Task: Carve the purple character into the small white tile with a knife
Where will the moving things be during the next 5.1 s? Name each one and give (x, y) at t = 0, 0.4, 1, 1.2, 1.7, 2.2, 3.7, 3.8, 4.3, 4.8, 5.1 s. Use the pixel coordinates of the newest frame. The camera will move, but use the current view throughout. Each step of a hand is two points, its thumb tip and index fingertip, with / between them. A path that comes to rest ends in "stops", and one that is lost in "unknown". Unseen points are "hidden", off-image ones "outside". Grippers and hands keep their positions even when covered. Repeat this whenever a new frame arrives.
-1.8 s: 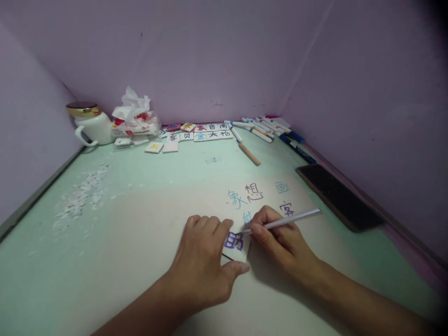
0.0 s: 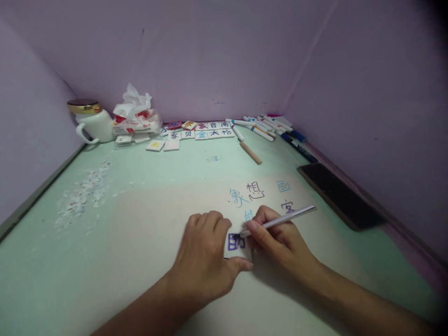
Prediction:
silver pen-shaped craft knife: (277, 221) (280, 219) (277, 216) (278, 218) (277, 216) (286, 215) (297, 211) (297, 212) (293, 220) (299, 220) (294, 218)
left hand: (247, 261)/(233, 236) (247, 260)/(233, 236) (247, 260)/(233, 236) (247, 261)/(232, 236) (247, 261)/(232, 235) (234, 258)/(241, 227) (237, 242)/(239, 226) (241, 248)/(239, 225) (253, 258)/(239, 228) (242, 251)/(240, 223) (240, 250)/(241, 224)
right hand: (247, 221)/(257, 237) (254, 215)/(262, 231) (252, 215)/(260, 230) (253, 215)/(260, 231) (252, 215)/(260, 231) (262, 215)/(264, 227) (275, 211)/(274, 224) (276, 211)/(275, 223) (272, 217)/(271, 229) (271, 220)/(271, 234) (265, 217)/(270, 231)

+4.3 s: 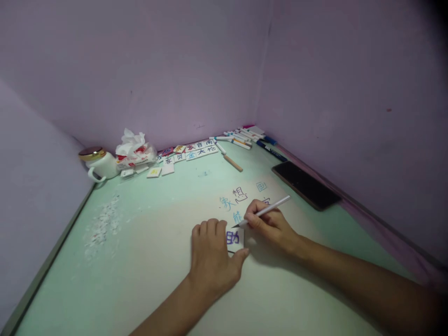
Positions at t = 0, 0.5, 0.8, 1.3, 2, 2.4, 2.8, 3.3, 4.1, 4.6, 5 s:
left hand: (243, 249)/(230, 228) (235, 246)/(230, 224) (233, 245)/(231, 225) (233, 243)/(230, 225) stops

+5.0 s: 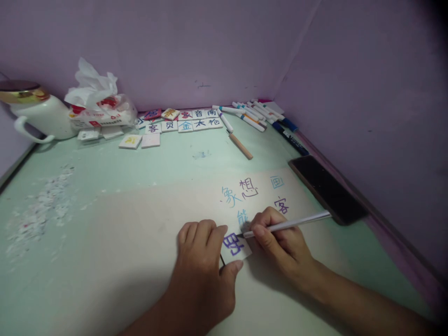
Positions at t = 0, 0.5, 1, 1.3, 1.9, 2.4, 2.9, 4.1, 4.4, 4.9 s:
small white tile with purple character: (234, 245) (235, 246) (234, 246) (235, 246) (234, 246) (233, 244) (222, 234) (224, 237) stops
silver pen-shaped craft knife: (283, 225) (283, 222) (283, 221) (283, 228) (286, 207) (297, 199) (300, 205) (272, 231) (270, 232) (274, 222)
left hand: (229, 255)/(231, 235) (231, 255)/(232, 236) (230, 256)/(231, 236) (231, 255)/(232, 237) (231, 253)/(231, 233) (220, 257)/(227, 243) (223, 251)/(214, 220) (223, 250)/(218, 232) (222, 251)/(218, 232) (230, 252)/(217, 229)
right hand: (255, 225)/(258, 240) (257, 222)/(261, 237) (259, 220)/(264, 237) (256, 228)/(260, 243) (267, 200)/(269, 218) (283, 188)/(280, 204) (279, 200)/(276, 217) (238, 233)/(240, 241) (236, 231)/(240, 241) (243, 221)/(244, 235)

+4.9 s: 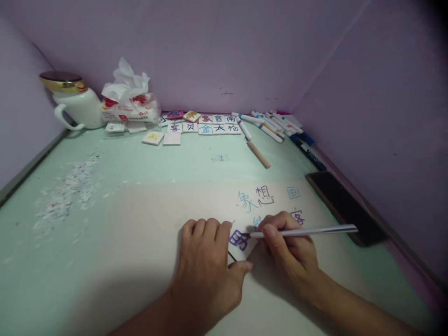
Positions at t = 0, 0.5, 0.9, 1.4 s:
silver pen-shaped craft knife: (299, 231) (304, 229) (293, 228) (290, 214)
right hand: (265, 227)/(265, 241) (274, 225)/(271, 236) (265, 226)/(263, 238) (267, 212)/(265, 225)

